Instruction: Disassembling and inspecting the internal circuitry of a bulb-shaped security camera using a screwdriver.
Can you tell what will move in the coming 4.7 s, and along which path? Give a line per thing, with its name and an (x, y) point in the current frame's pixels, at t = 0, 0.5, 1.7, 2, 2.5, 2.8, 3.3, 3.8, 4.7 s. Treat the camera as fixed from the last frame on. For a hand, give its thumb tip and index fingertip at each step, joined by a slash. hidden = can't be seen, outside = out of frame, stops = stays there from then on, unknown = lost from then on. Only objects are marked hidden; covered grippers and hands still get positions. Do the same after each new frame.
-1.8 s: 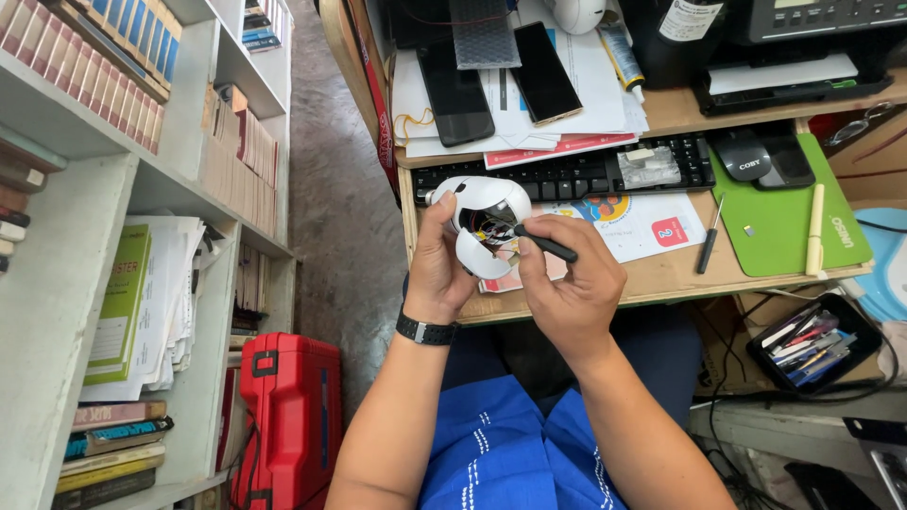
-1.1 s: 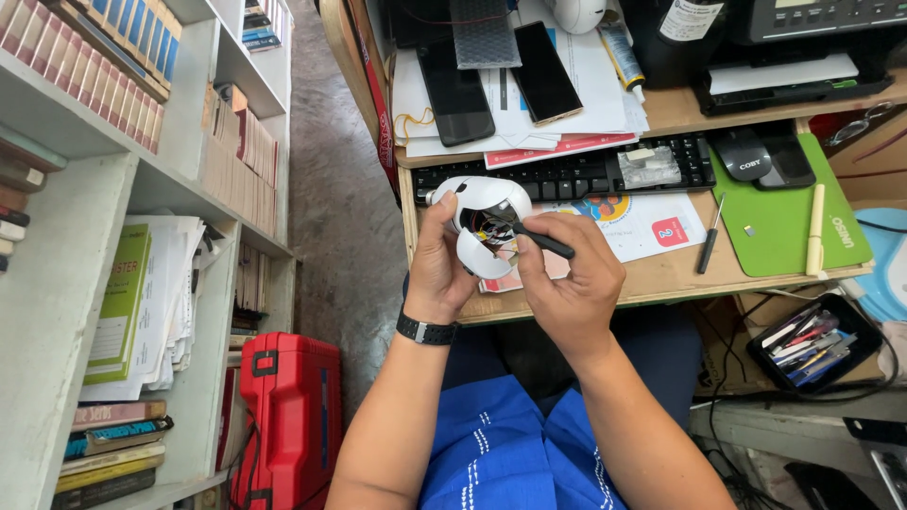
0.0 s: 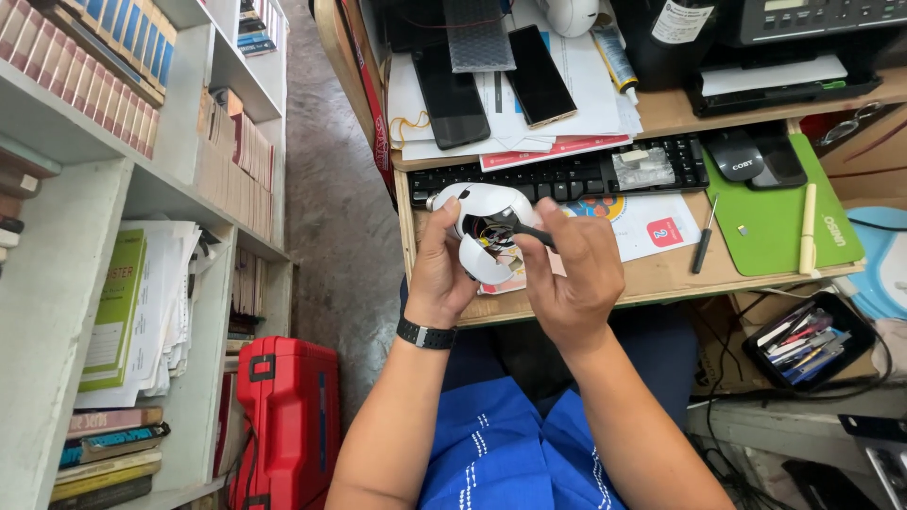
white bulb-shaped security camera: (485, 224) (486, 220) (490, 216) (493, 220) (501, 230) (501, 231) (504, 230) (501, 228) (496, 243)
black-handled screwdriver: (534, 234) (543, 232) (576, 214) (576, 218) (580, 218) (580, 220) (585, 221) (583, 227) (579, 229)
left hand: (456, 198)/(478, 189) (459, 200)/(475, 187) (482, 212)/(479, 196) (491, 219)/(484, 199) (500, 228)/(490, 199) (498, 227)/(489, 202) (498, 226)/(490, 201) (492, 229)/(484, 198) (504, 292)/(487, 213)
right hand: (523, 235)/(546, 201) (547, 235)/(571, 189) (579, 214)/(598, 190) (579, 214)/(599, 193) (580, 214)/(598, 193) (576, 216)/(592, 200) (580, 207)/(597, 209) (584, 204)/(595, 221) (575, 232)/(581, 220)

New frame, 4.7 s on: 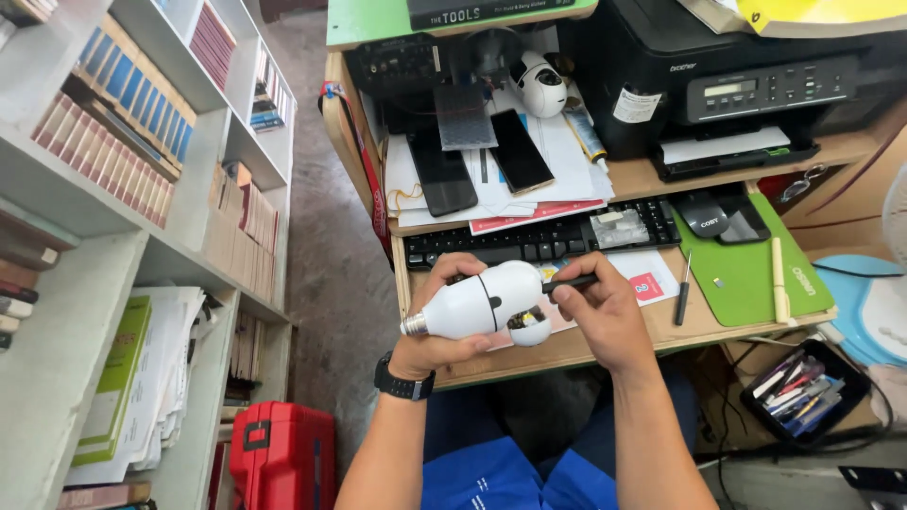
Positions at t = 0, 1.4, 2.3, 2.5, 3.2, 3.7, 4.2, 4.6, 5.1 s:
white bulb-shaped security camera: (486, 300) (475, 296) (476, 294) (479, 295) (474, 273) (475, 269) (455, 273) (441, 275) (468, 265)
black-handled screwdriver: (564, 285) (548, 290) (546, 291) (546, 292) (569, 282) (556, 257) (542, 286) (519, 314) (525, 320)
left hand: (495, 346)/(477, 273) (480, 333)/(470, 268) (486, 327)/(474, 264) (489, 328)/(476, 268) (473, 268)/(467, 249) (467, 252)/(462, 246) (446, 254)/(442, 250) (431, 257)/(430, 254) (461, 252)/(447, 227)
right hand: (560, 288)/(565, 276) (547, 284)/(551, 296) (544, 282)/(546, 297) (543, 283)/(546, 299) (562, 274)/(560, 276) (568, 272)/(570, 250) (549, 291)/(552, 282) (510, 312)/(510, 307) (559, 268)/(541, 251)

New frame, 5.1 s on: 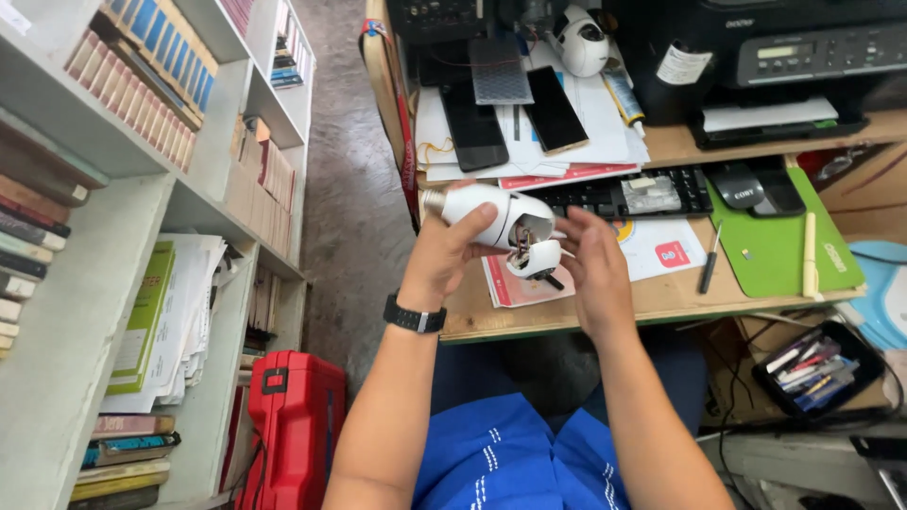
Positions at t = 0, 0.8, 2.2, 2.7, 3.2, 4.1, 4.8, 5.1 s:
white bulb-shaped security camera: (500, 221) (522, 218) (532, 225) (530, 227) (518, 224) (527, 221) (504, 213) (511, 214)
left hand: (497, 206)/(480, 183) (527, 201)/(512, 183) (527, 226)/(521, 177) (525, 224)/(519, 182) (515, 210)/(507, 187) (525, 229)/(502, 178) (515, 231)/(478, 169) (519, 226)/(482, 170)
right hand: (593, 229)/(574, 212) (580, 233)/(557, 212) (589, 218)/(542, 225) (588, 219)/(538, 235) (568, 234)/(542, 219) (589, 229)/(535, 239) (544, 272)/(563, 230) (543, 269)/(567, 229)

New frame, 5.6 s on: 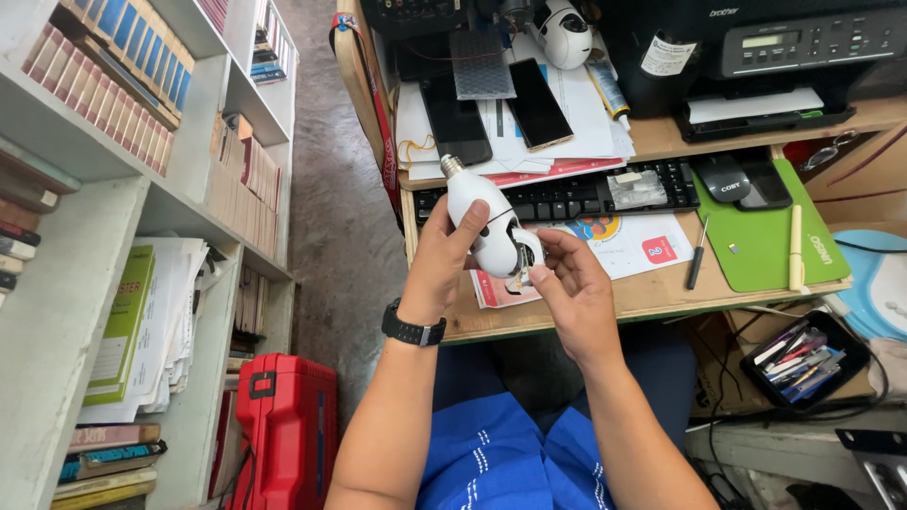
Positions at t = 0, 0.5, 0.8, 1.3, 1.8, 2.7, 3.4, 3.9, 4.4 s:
white bulb-shaped security camera: (488, 224) (498, 246) (505, 256) (527, 250) (524, 256) (520, 258) stops
left hand: (487, 200)/(480, 190) (479, 206)/(465, 196) (476, 206)/(493, 210) (526, 298)/(508, 215) (531, 306)/(512, 221) (524, 304)/(510, 223) (525, 306)/(514, 234) stops
right hand: (533, 267)/(544, 230) (519, 292)/(534, 229) (508, 297)/(522, 233) (537, 277)/(555, 223) (540, 290)/(556, 224) (541, 295)/(550, 232) (537, 285)/(546, 224) (544, 280)/(540, 256) (549, 284)/(537, 269)

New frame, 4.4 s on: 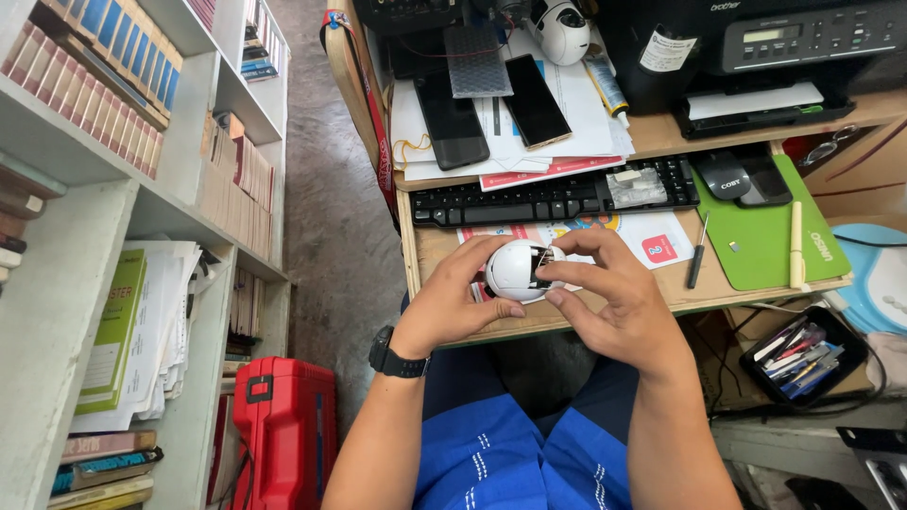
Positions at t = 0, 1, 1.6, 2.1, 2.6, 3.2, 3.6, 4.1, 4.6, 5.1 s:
white bulb-shaped security camera: (523, 269) (532, 268) (529, 268) (524, 271) (524, 276) (551, 258) (556, 253) (553, 250) (532, 265) (525, 267)
left hand: (530, 314)/(516, 238) (539, 310)/(518, 228) (531, 299)/(544, 255) (517, 307)/(529, 264) (523, 310)/(520, 246) (555, 295)/(541, 227) (559, 290)/(541, 224) (557, 287)/(534, 221) (548, 294)/(519, 236) (547, 295)/(514, 237)
right hand: (551, 289)/(539, 274) (556, 294)/(567, 246) (553, 288)/(576, 226) (535, 292)/(554, 232) (533, 297)/(548, 242) (581, 260)/(579, 233) (584, 252)/(582, 222) (580, 242)/(575, 217) (564, 257)/(555, 235) (544, 270)/(532, 243)

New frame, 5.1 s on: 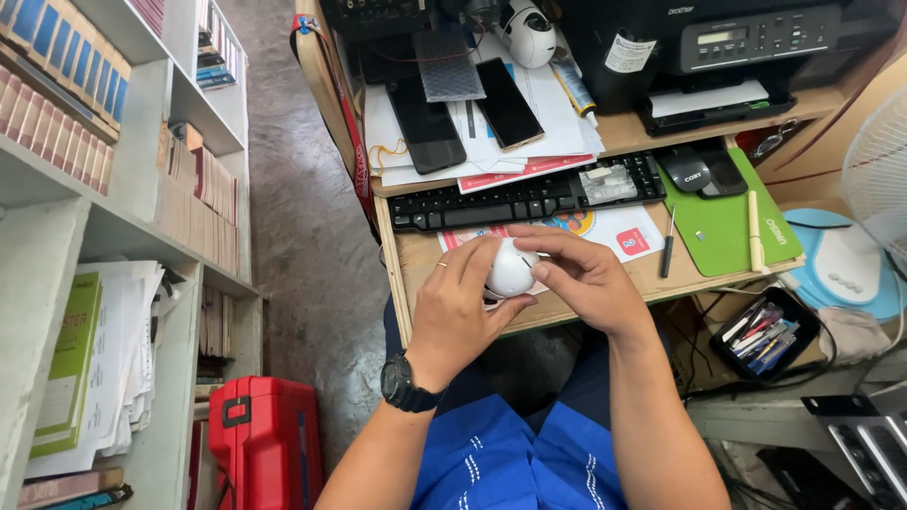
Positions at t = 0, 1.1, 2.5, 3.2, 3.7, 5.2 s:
white bulb-shaped security camera: (510, 268) (505, 246) (454, 302) stops
black-handled screwdriver: hidden hidden (505, 267) (526, 265) (531, 276) (587, 246)
left hand: (533, 294)/(498, 238) (494, 255)/(496, 204) (426, 275)/(441, 252) (426, 274)/(442, 253) (430, 276)/(450, 260) (430, 276)/(445, 255)
right hand: (529, 269)/(515, 243) (507, 257)/(519, 205) (517, 275)/(511, 268) (529, 261)/(522, 223) (516, 283)/(512, 276) (553, 256)/(558, 250)

